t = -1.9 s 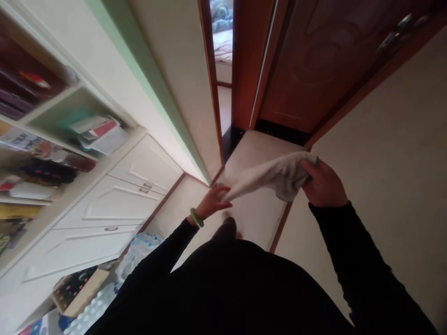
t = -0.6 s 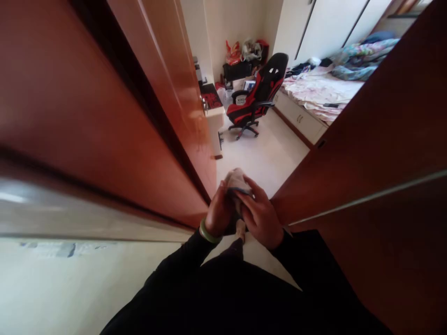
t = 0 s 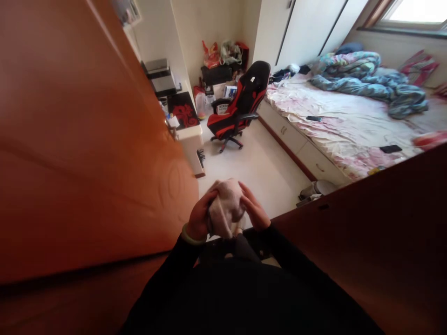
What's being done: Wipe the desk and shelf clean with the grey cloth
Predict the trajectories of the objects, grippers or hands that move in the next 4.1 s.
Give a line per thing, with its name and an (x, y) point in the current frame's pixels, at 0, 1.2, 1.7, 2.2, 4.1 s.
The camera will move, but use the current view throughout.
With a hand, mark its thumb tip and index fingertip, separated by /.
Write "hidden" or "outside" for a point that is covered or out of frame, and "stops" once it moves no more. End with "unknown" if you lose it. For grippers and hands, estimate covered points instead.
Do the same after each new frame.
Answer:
grey cloth with blue trim: (226, 207) (216, 86) (219, 90) (204, 98) (180, 94)
left hand: (219, 188)/(226, 187) (214, 83)/(216, 86) (225, 87)/(216, 85) (208, 97)/(207, 100) (183, 97)/(183, 99)
right hand: (240, 194)/(236, 184) (214, 92)/(212, 90) (217, 86)/(210, 94) unknown

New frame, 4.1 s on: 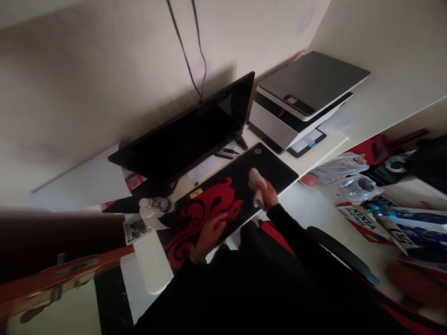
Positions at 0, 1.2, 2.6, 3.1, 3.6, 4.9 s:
grey cloth with blue trim: (256, 186) (250, 140) stops
green and white tube: hidden hidden hidden hidden (266, 157) (269, 179)
dark reddish pouch: hidden (242, 143) (242, 143) (242, 143) (242, 143) (251, 171)
left hand: (224, 222)/(229, 215) (253, 153)/(253, 148) unknown
right hand: (257, 181)/(254, 177) (252, 147)/(248, 141) stops

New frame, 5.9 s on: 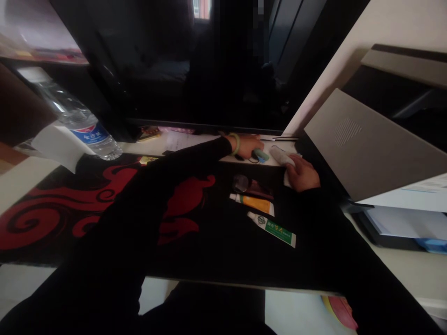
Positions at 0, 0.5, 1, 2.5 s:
small pale green bottle: (260, 154) (250, 155) hidden hidden
handwritten paper note: (185, 140) (185, 140) (185, 140) (255, 156)
left hand: (246, 155)/(257, 155) (243, 152)/(249, 157) (242, 173)/(247, 179) (240, 188)/(254, 174)

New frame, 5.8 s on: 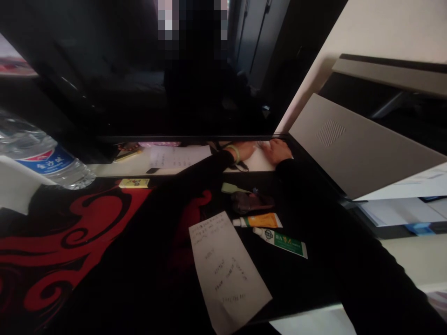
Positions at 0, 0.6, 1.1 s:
grey cloth with blue trim: (266, 147) (255, 149) (254, 149)
right hand: (263, 143)/(265, 141) (252, 150)/(251, 143) (253, 152)/(252, 144)

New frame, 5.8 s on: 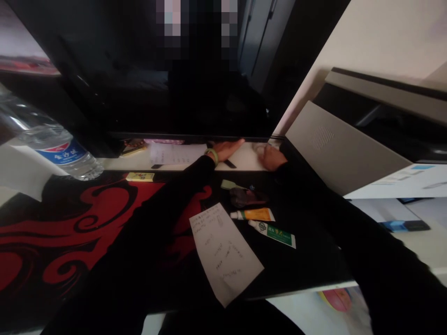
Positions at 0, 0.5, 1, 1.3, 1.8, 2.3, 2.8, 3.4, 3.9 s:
grey cloth with blue trim: (261, 151) (255, 153) (248, 155) (244, 156) (255, 149) (263, 148) hidden hidden hidden

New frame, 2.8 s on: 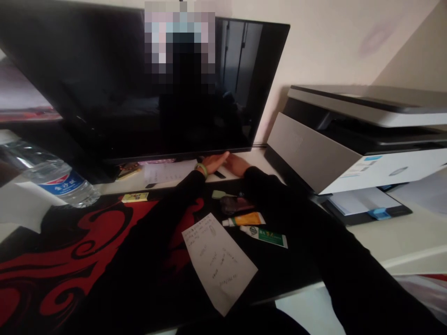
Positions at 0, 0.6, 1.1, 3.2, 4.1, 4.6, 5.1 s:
grey cloth with blue trim: hidden hidden hidden (252, 163) (240, 168) (264, 156) hidden
left hand: (227, 151)/(226, 156) (229, 151)/(227, 154) (228, 150)/(227, 157) (238, 175)/(234, 166) (218, 182)/(217, 182) (228, 181)/(230, 178) (216, 219)/(230, 218)

